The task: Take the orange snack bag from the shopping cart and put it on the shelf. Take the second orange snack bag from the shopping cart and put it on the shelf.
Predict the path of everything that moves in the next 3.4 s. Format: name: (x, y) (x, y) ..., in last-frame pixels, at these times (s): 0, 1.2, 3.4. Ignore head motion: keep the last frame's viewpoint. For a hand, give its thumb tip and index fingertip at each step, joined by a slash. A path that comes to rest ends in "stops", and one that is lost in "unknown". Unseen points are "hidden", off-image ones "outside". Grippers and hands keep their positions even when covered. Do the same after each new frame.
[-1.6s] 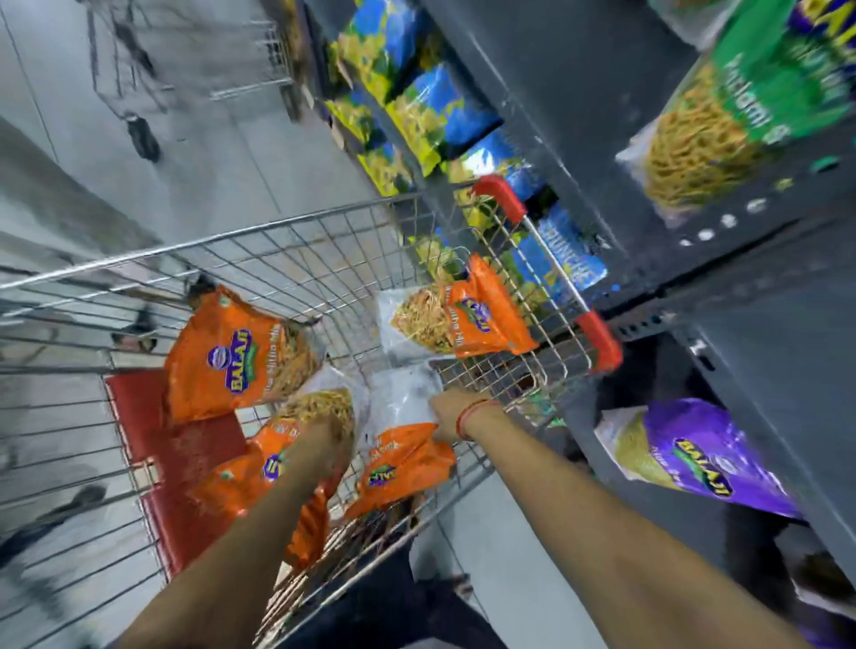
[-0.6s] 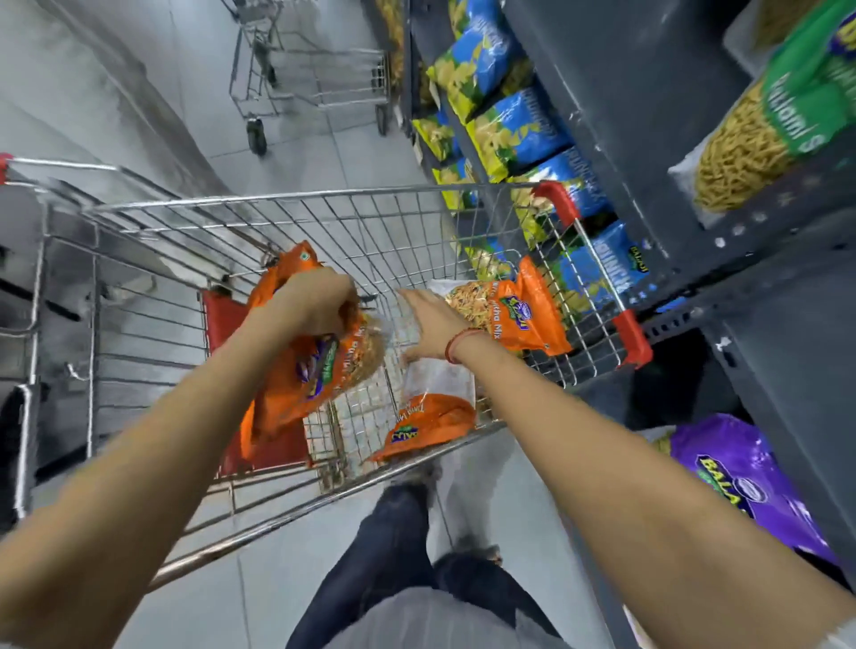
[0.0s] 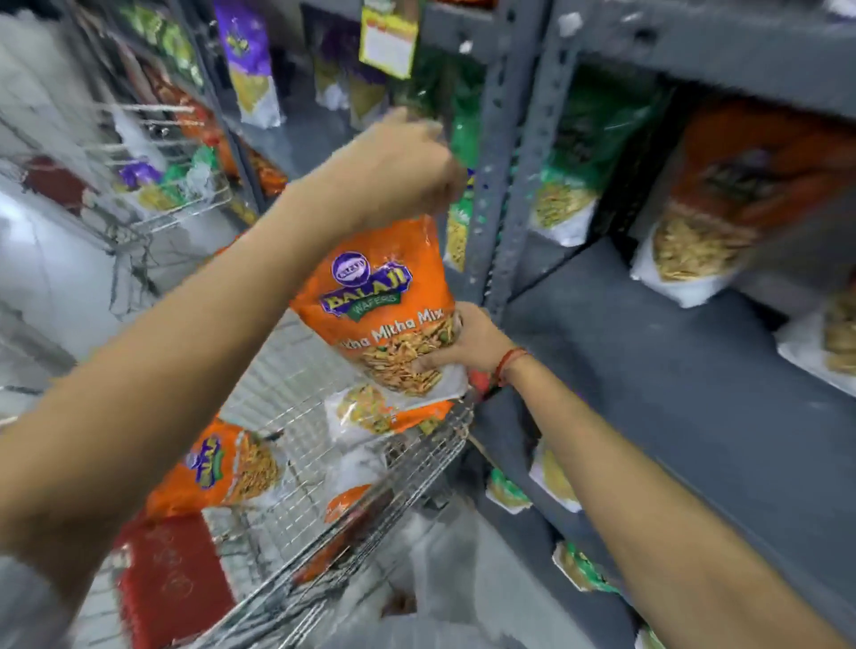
orange Balaji snack bag: (383, 305) (747, 270) (646, 300)
orange Balaji snack bag: (385, 415) (385, 415) (383, 355)
left hand: (439, 199)/(443, 191) (679, 332)/(661, 294) (340, 346)/(337, 343)
right hand: (418, 370)/(419, 325) (710, 330)/(741, 301) (420, 415)/(413, 410)

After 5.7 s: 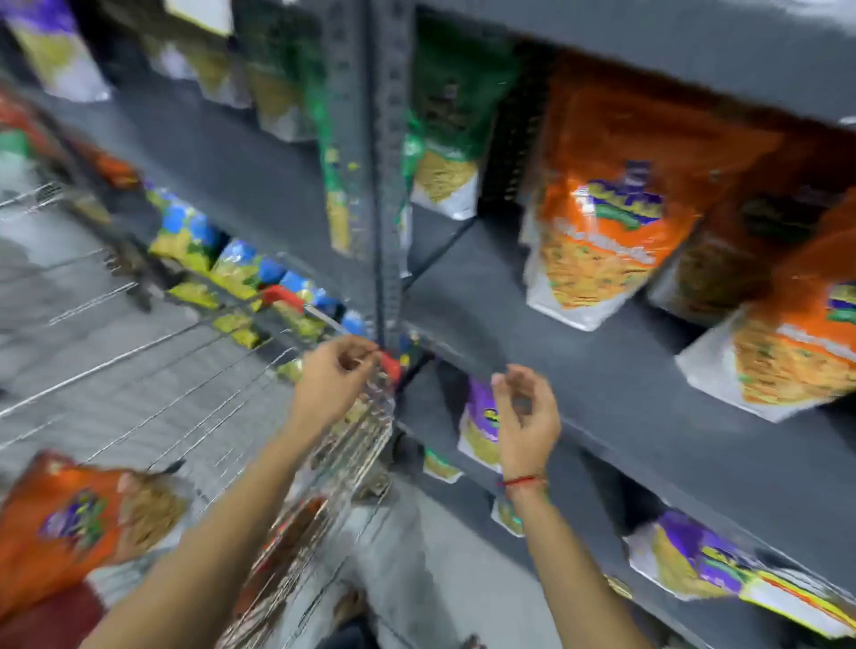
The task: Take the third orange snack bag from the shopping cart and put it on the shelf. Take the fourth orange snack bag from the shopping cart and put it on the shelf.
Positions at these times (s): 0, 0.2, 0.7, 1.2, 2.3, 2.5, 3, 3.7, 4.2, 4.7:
orange Balaji snack bag: (83, 525) (83, 525) (83, 525) (50, 547) (290, 295) (457, 241) (614, 298) stops
left hand: (378, 363)/(377, 359) (211, 413)/(203, 415) (73, 566)/(79, 595) (35, 598)/(43, 602) (176, 277)/(189, 300) (366, 206)/(387, 227) (564, 251)/(564, 254) (237, 378)/(246, 379) outside/(193, 563) (242, 566)/(248, 526)
right hand: (498, 381)/(507, 373) (305, 393)/(310, 384) (129, 527)/(137, 492) (97, 530)/(108, 478) (289, 402)/(299, 353) (428, 352)/(445, 303) (588, 377)/(617, 337) (308, 383)/(329, 352) (273, 504)/(264, 498) (297, 497)/(255, 477)

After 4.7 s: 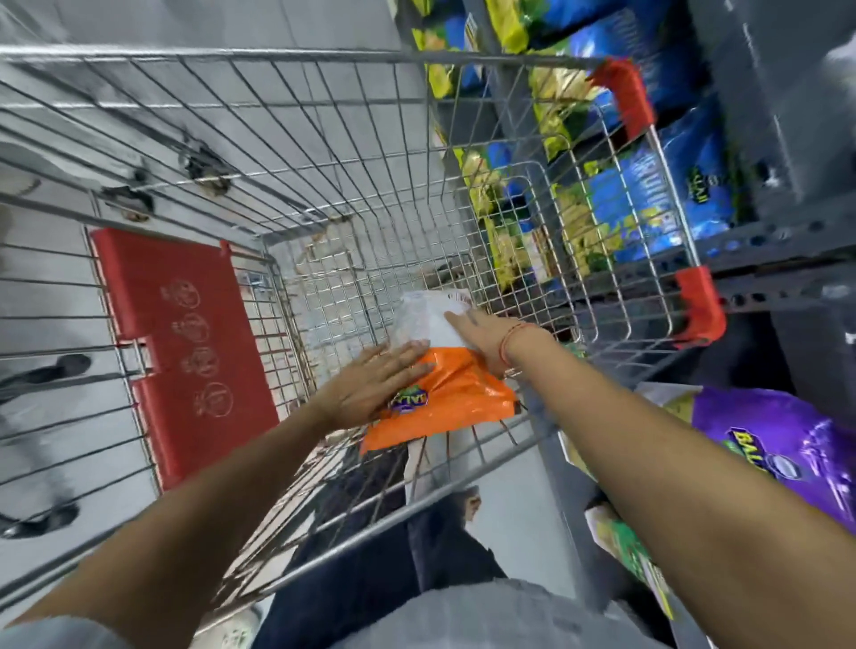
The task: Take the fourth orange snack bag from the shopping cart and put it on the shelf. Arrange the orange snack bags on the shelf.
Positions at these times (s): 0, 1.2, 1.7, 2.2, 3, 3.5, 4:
orange Balaji snack bag: (439, 377) outside outside outside outside stops
right hand: (486, 360)/(450, 300) (828, 376)/outside outside outside outside outside outside

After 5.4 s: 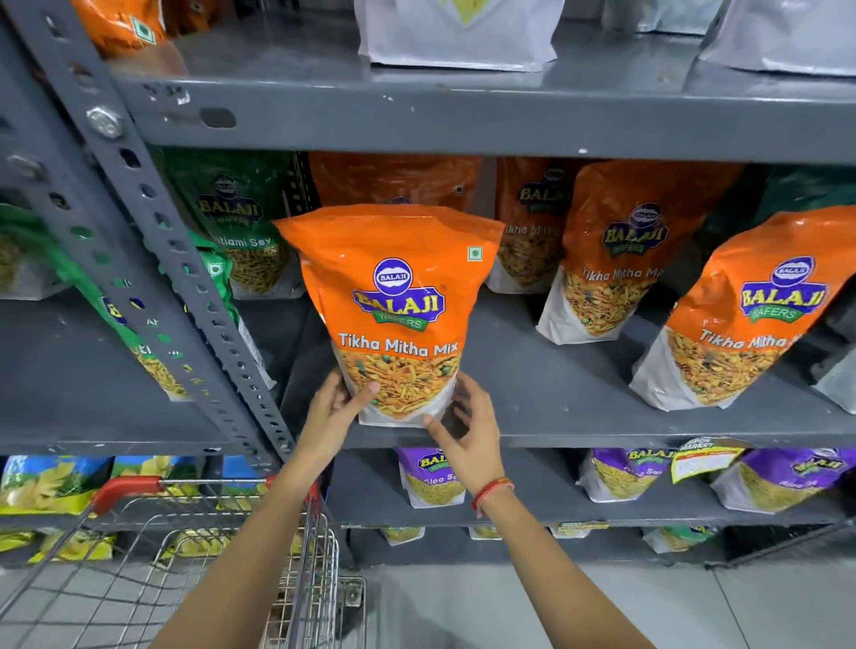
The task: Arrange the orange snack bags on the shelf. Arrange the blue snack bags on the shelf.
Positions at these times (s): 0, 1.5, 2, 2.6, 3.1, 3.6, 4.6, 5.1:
orange Balaji snack bag: (622, 250) (569, 263) stops
orange Balaji snack bag: (752, 314) (752, 314) (752, 314) (680, 316) (586, 318) (562, 333) stops
teal-blue Balaji snack bag: (840, 375) (840, 375) (840, 375) (840, 375) (840, 375) (840, 375) outside outside
left hand: (375, 387)/(373, 365) (521, 330)/(500, 316) (622, 375)/(612, 353) (648, 385)/(603, 353) (557, 386)/(535, 355) (651, 439)/(602, 404) (846, 397)/(788, 351) (814, 398)/(778, 354)
right hand: (423, 413)/(450, 373) (563, 327)/(584, 316) (732, 394)/(759, 390) (687, 376)/(692, 361) (591, 387)/(619, 371) (711, 396)/(724, 380) outside (853, 400)/outside

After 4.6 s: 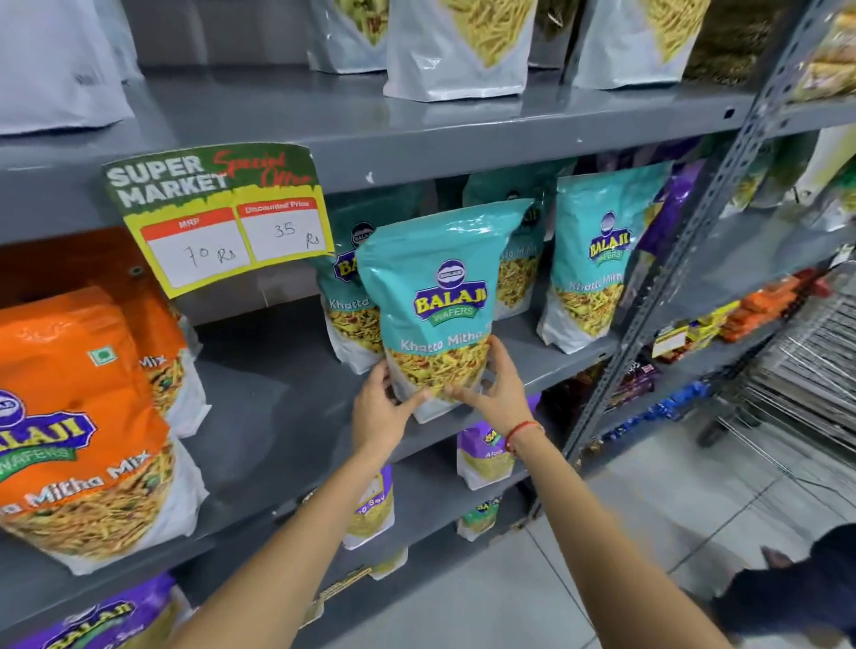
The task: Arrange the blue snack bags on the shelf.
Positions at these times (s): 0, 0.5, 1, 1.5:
teal-blue Balaji snack bag: (439, 310) (408, 321) (391, 322) (391, 322)
left hand: (430, 392)/(394, 359) (401, 405)/(371, 370) (546, 363)/(540, 335) (573, 332)/(531, 311)
right hand: (443, 387)/(480, 336) (423, 397)/(460, 345) (588, 326)/(619, 302) (582, 335)/(599, 305)

